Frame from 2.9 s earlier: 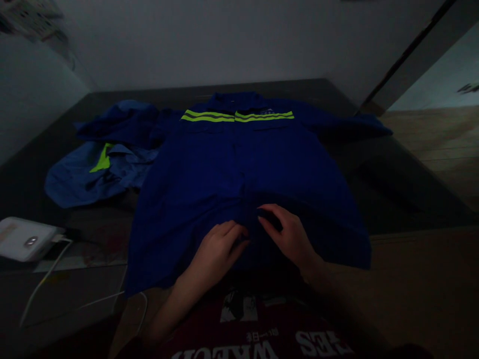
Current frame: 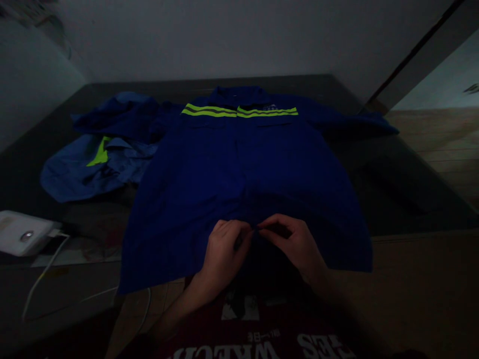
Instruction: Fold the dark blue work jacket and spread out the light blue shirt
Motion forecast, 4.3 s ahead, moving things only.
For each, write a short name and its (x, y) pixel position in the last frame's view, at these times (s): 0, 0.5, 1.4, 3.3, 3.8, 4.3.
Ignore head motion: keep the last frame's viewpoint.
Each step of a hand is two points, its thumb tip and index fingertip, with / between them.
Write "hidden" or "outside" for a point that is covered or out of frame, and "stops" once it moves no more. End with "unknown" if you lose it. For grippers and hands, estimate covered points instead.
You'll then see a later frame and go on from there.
left hand: (246, 230)/(250, 235) (245, 232)/(249, 235) (249, 230)/(248, 241) (136, 235)/(125, 235) (135, 190)/(132, 195) (141, 208)/(129, 196)
right hand: (260, 230)/(258, 231) (258, 231)/(258, 233) (261, 230)/(261, 236) (359, 221)/(368, 227) (349, 177)/(359, 179) (348, 186)/(361, 173)

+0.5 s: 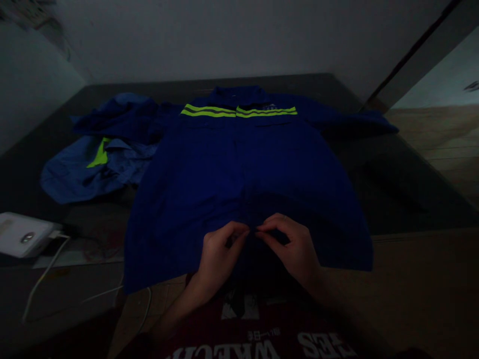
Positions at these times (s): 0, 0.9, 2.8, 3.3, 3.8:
left hand: (244, 232)/(249, 235) (249, 230)/(247, 241) (135, 236)/(125, 236) (134, 191)/(132, 196) (140, 209)/(128, 197)
right hand: (258, 231)/(257, 233) (260, 230)/(260, 235) (359, 220)/(368, 226) (348, 176)/(358, 177) (347, 185)/(360, 172)

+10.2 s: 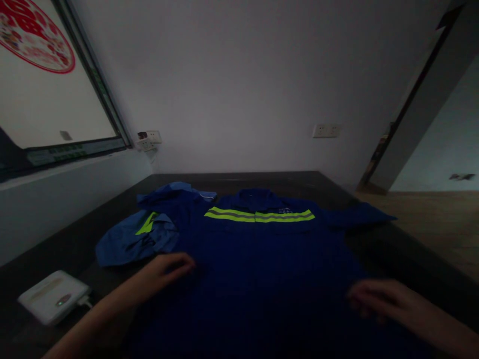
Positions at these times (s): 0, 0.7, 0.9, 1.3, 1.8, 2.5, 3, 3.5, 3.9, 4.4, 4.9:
dark blue work jacket with reflective stripes: (256, 274) (254, 258) (254, 257) (250, 260) (251, 256) stops
left hand: (187, 274)/(192, 275) (204, 200)/(201, 203) (198, 195)/(196, 200) (179, 197)/(174, 201) (222, 188)/(222, 187) (235, 192)/(232, 192) (237, 193)/(235, 191) stops

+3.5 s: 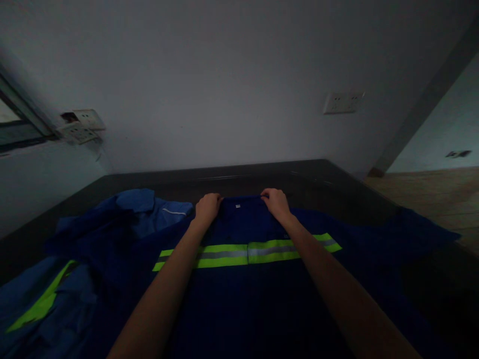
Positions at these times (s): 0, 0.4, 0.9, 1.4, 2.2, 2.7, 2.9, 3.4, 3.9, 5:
dark blue work jacket with reflective stripes: (249, 304) (249, 307) (249, 308) (248, 309) (248, 307) (249, 309) stops
left hand: (222, 199)/(220, 202) (223, 200)/(222, 200) (222, 196)/(225, 195) (223, 201)/(223, 199) (252, 207)/(255, 202) (250, 203)/(250, 205) (250, 204)/(252, 203) (254, 205)/(256, 204) (253, 205)/(256, 203) (219, 202)/(221, 199)
right hand: (262, 198)/(260, 196) (260, 199)/(259, 195) (261, 197)/(261, 196) (261, 199)/(259, 197) (264, 202)/(257, 202) (270, 203)/(263, 198) (271, 205)/(265, 201) (281, 212)/(269, 206) (260, 210)/(258, 200) (265, 200)/(263, 196)

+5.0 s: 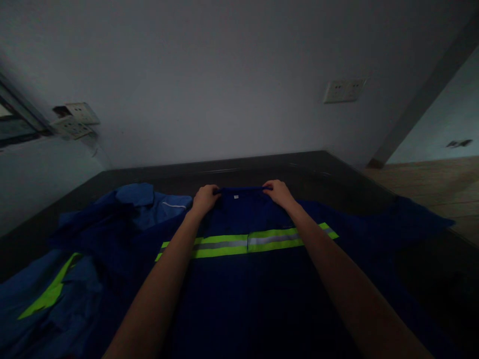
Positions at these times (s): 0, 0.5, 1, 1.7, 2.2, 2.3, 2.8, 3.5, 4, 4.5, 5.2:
dark blue work jacket with reflective stripes: (249, 297) (249, 298) (249, 298) (249, 296) (249, 297) (250, 297) (250, 297) (251, 296) (251, 295) (251, 294) (252, 306)
left hand: (219, 195)/(220, 192) (219, 194)/(219, 193) (220, 196)/(221, 192) (228, 189)/(226, 193) (226, 190)/(224, 194) (226, 191)/(225, 194) (216, 194)/(215, 192) (211, 192)/(213, 194) (220, 195)/(219, 194) (222, 197)/(219, 191) (245, 231)/(243, 213)
right hand: (264, 192)/(262, 188) (264, 192)/(263, 190) (264, 192)/(261, 189) (262, 188)/(261, 188) (258, 187)/(257, 188) (260, 186)/(258, 187) (265, 190)/(264, 188) (269, 184)/(263, 183) (264, 193)/(264, 192) (263, 192)/(266, 190) (247, 217)/(247, 205)

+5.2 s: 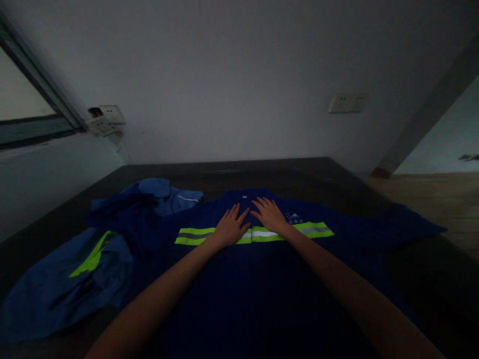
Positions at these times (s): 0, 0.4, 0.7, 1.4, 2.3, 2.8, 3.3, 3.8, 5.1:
dark blue work jacket with reflective stripes: (252, 289) (253, 280) (252, 274) (253, 279) stops
left hand: (249, 225)/(248, 209) (211, 203)/(213, 198) (207, 202)/(206, 204) (203, 202)/(202, 205) (203, 203)/(202, 205) (211, 202)/(212, 200) (234, 189)/(228, 186) (230, 189)/(225, 185) (232, 208)/(228, 197)
right hand: (251, 213)/(252, 202) (236, 194)/(235, 194) (225, 193)/(227, 190) (223, 196)/(225, 191) (225, 195)/(225, 191) (225, 195)/(224, 192) (237, 189)/(231, 185) (234, 187)/(229, 185) (228, 192)/(224, 189)

